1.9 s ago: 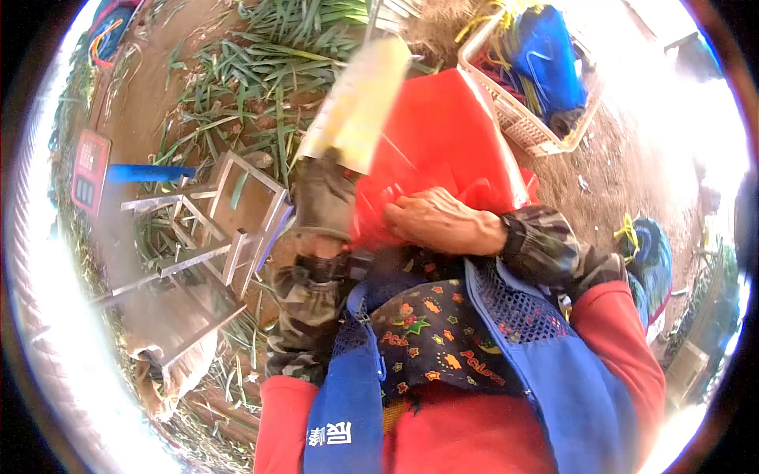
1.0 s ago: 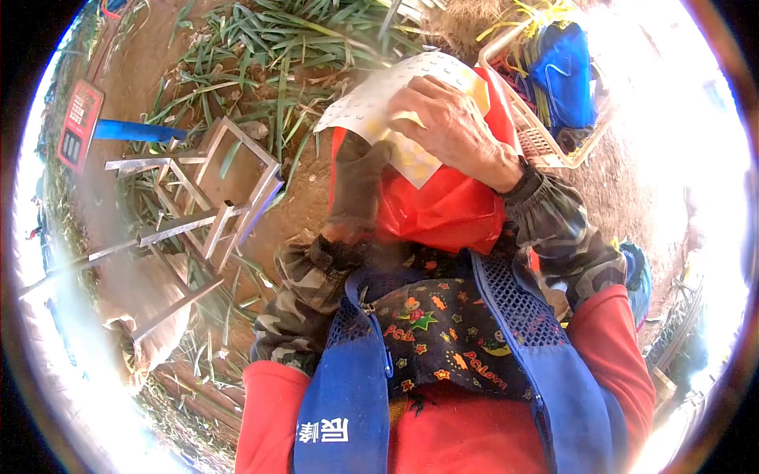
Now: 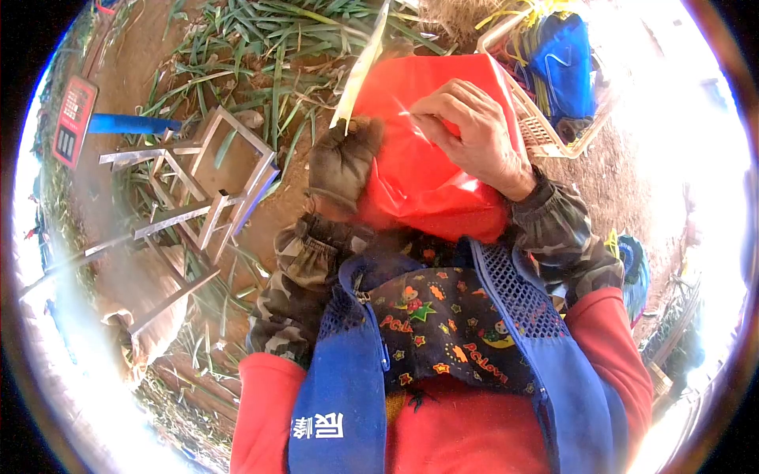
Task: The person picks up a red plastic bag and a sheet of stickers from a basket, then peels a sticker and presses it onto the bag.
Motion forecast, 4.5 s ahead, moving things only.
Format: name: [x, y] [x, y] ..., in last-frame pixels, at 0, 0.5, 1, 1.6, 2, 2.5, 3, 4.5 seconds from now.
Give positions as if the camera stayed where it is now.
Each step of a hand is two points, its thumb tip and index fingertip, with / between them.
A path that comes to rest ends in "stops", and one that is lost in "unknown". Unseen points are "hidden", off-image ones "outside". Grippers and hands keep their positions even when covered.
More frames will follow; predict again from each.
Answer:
white and yellow sticker sheet: [362, 65] [359, 67] [357, 71] [362, 57] [425, 98] [421, 120] [427, 72] [383, 98]
red plastic bag: [433, 148] [430, 150] [442, 143] [508, 144] [533, 194] [549, 228] stops
small round sticker: [406, 113] [397, 120] [397, 129] hidden hidden hidden hidden hidden
left hand: [337, 127]/[346, 120] [327, 129]/[335, 127] [329, 129]/[336, 127] [320, 114]/[332, 104] [377, 135]/[366, 104] [389, 156]/[384, 115] [339, 140]/[396, 86] [398, 124]/[405, 115]
right hand: [418, 117]/[423, 110] [407, 144]/[403, 130] [415, 207]/[412, 158] [607, 162]/[603, 157] [536, 222]/[536, 219] [561, 107]/[555, 100] [501, 80]/[484, 67] [449, 115]/[451, 110]

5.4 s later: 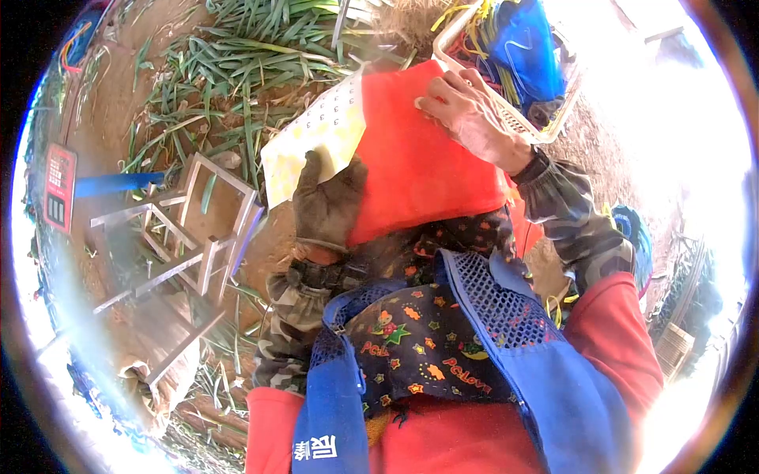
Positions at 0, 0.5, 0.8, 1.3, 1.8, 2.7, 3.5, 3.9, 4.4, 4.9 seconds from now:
white and yellow sticker sheet: [315, 136] [318, 132] [320, 132] [312, 131] [263, 138] [297, 144] [304, 142] [305, 146] [296, 151] [290, 155]
red plastic bag: [421, 154] [428, 154] [432, 153] [428, 152] [407, 157] [399, 187] [399, 187] [399, 187] [399, 187] [401, 174]
small round sticker: [419, 104] [425, 105] [425, 105] [431, 115] hidden hidden hidden hidden hidden hidden
small round sticker: hidden hidden hidden hidden hidden hidden hidden hidden [382, 135] [365, 143]
left hand: [306, 154]/[319, 147] [311, 154]/[326, 143] [314, 155]/[327, 144] [305, 150]/[325, 140] [257, 150]/[274, 137] [320, 149]/[338, 135] [319, 160]/[330, 146] [320, 158]/[330, 143] [302, 156]/[317, 139] [290, 164]/[306, 151]
right hand: [434, 115]/[422, 100] [462, 119]/[462, 99] [475, 118]/[474, 121] [488, 132]/[492, 126] [389, 232]/[388, 222] [365, 141]/[368, 122] [371, 116]/[367, 115] [366, 130]/[367, 122] [393, 132]/[400, 124] [364, 141]/[368, 134]

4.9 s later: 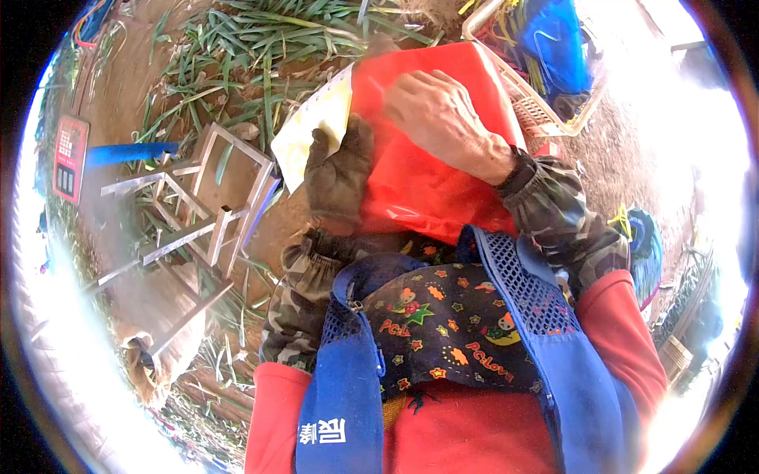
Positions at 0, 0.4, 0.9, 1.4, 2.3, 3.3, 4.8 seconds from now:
white and yellow sticker sheet: [313, 124] [309, 125] [301, 126] [294, 107] [340, 112] [390, 122] [367, 114]
red plastic bag: [433, 148] [419, 144] [441, 149] [547, 146] [580, 204] stops
small round sticker: [395, 116] [381, 121] [388, 121] [467, 82] hidden hidden hidden
left hand: [313, 134]/[330, 122] [311, 134]/[333, 121] [303, 135]/[320, 123] [282, 126]/[305, 110] [357, 153]/[362, 122] [352, 144]/[364, 118] [324, 139]/[341, 124]
right hand: [392, 114]/[397, 107] [396, 153]/[392, 122] [407, 187]/[410, 135] [526, 162]/[531, 155] [556, 122]/[555, 114] [464, 89]/[475, 72] [467, 62]/[469, 58]

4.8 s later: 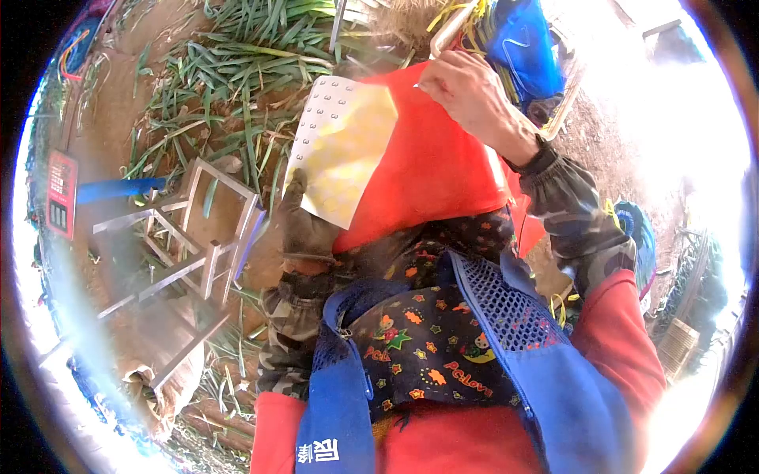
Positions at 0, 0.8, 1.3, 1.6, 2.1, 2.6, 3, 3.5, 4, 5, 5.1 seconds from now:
white and yellow sticker sheet: [339, 145] hidden hidden hidden hidden hidden [302, 132] [340, 152] [340, 150] [300, 132] [300, 131]
red plastic bag: [421, 160] [428, 161] [425, 158] [417, 159] [440, 148] [418, 162] [415, 146] [408, 206] stops
right hand: [430, 84]/[432, 79] [444, 109]/[436, 82] [479, 115]/[474, 120] [476, 119]/[471, 125] [531, 110]/[531, 105] [447, 213]/[439, 201] [363, 263]/[355, 248] [355, 152]/[353, 144] [348, 156]/[353, 147] [363, 137]/[365, 132] [362, 145]/[362, 140]

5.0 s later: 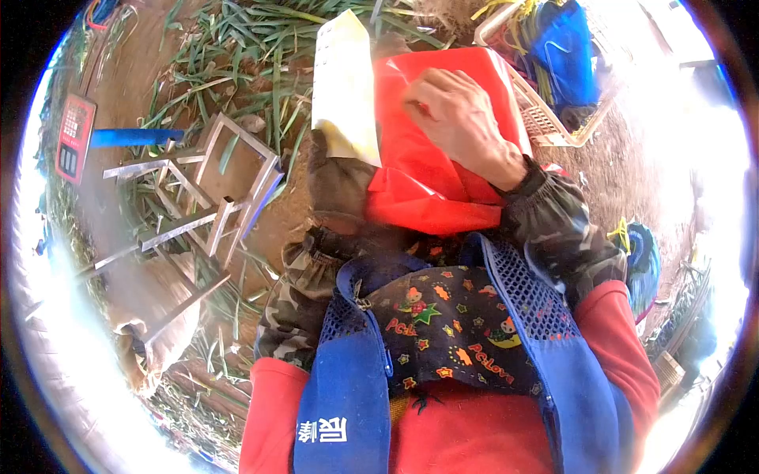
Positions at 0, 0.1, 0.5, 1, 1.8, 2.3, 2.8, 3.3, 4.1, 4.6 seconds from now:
white and yellow sticker sheet: [344, 92] [343, 91] [322, 97] [271, 106] [403, 91] [417, 113] [389, 119] stops
red plastic bag: [439, 154] [439, 154] [433, 146] [442, 149] [561, 198] [556, 173] stops
small round sticker: [406, 102] [404, 105] [400, 117] [395, 131] hidden hidden hidden hidden hidden hidden
left hand: [316, 131]/[334, 115] [325, 134]/[339, 119] [311, 138]/[322, 125] [255, 152]/[272, 127] [344, 115]/[361, 107] [397, 138]/[395, 116] [389, 142]/[390, 115] [396, 136]/[392, 113] [397, 139]/[393, 120] [392, 145]/[384, 124]
right hand: [409, 107]/[413, 102] [405, 115]/[406, 110] [407, 153]/[400, 117] [422, 270]/[415, 226] [568, 210]/[570, 203] [571, 159]/[575, 152] [421, 126]/[422, 106] [416, 130]/[420, 121] [424, 119]/[418, 126] [423, 126]/[426, 117]

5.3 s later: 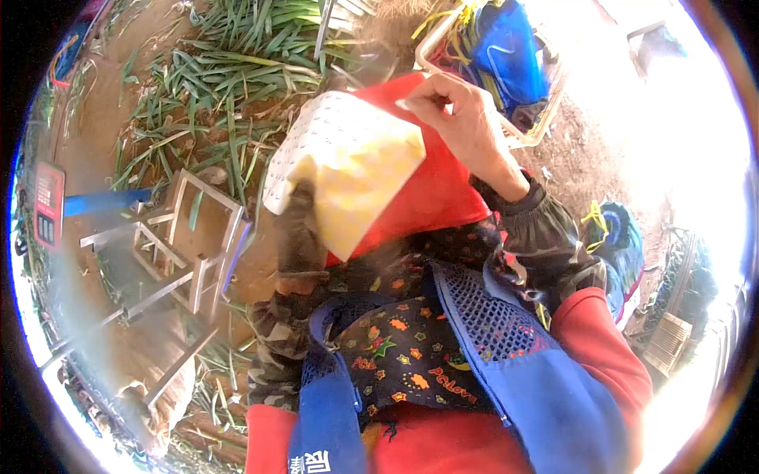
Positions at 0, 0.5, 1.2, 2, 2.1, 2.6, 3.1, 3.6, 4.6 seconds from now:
white and yellow sticker sheet: [342, 164] [314, 160] [311, 159] [296, 159] [285, 157] [235, 138] [333, 167] [316, 155] [316, 171]
red plastic bag: [427, 184] [405, 178] [405, 170] [421, 162] [429, 156] [390, 173] [393, 223] stops
left hand: [306, 187]/[301, 169] [280, 193]/[282, 177] [278, 191]/[284, 175] [270, 186]/[275, 187] [255, 184]/[259, 188] [214, 183]/[222, 183] [320, 178]/[321, 157] [325, 180]/[328, 158] [336, 190]/[340, 166]
right hand: [409, 108]/[413, 103] [409, 118]/[403, 105] [460, 126]/[456, 131] [511, 109]/[512, 106] [531, 106]/[529, 102] [354, 268]/[349, 257] [382, 180]/[379, 176] [349, 155]/[353, 135] [357, 152]/[359, 148]

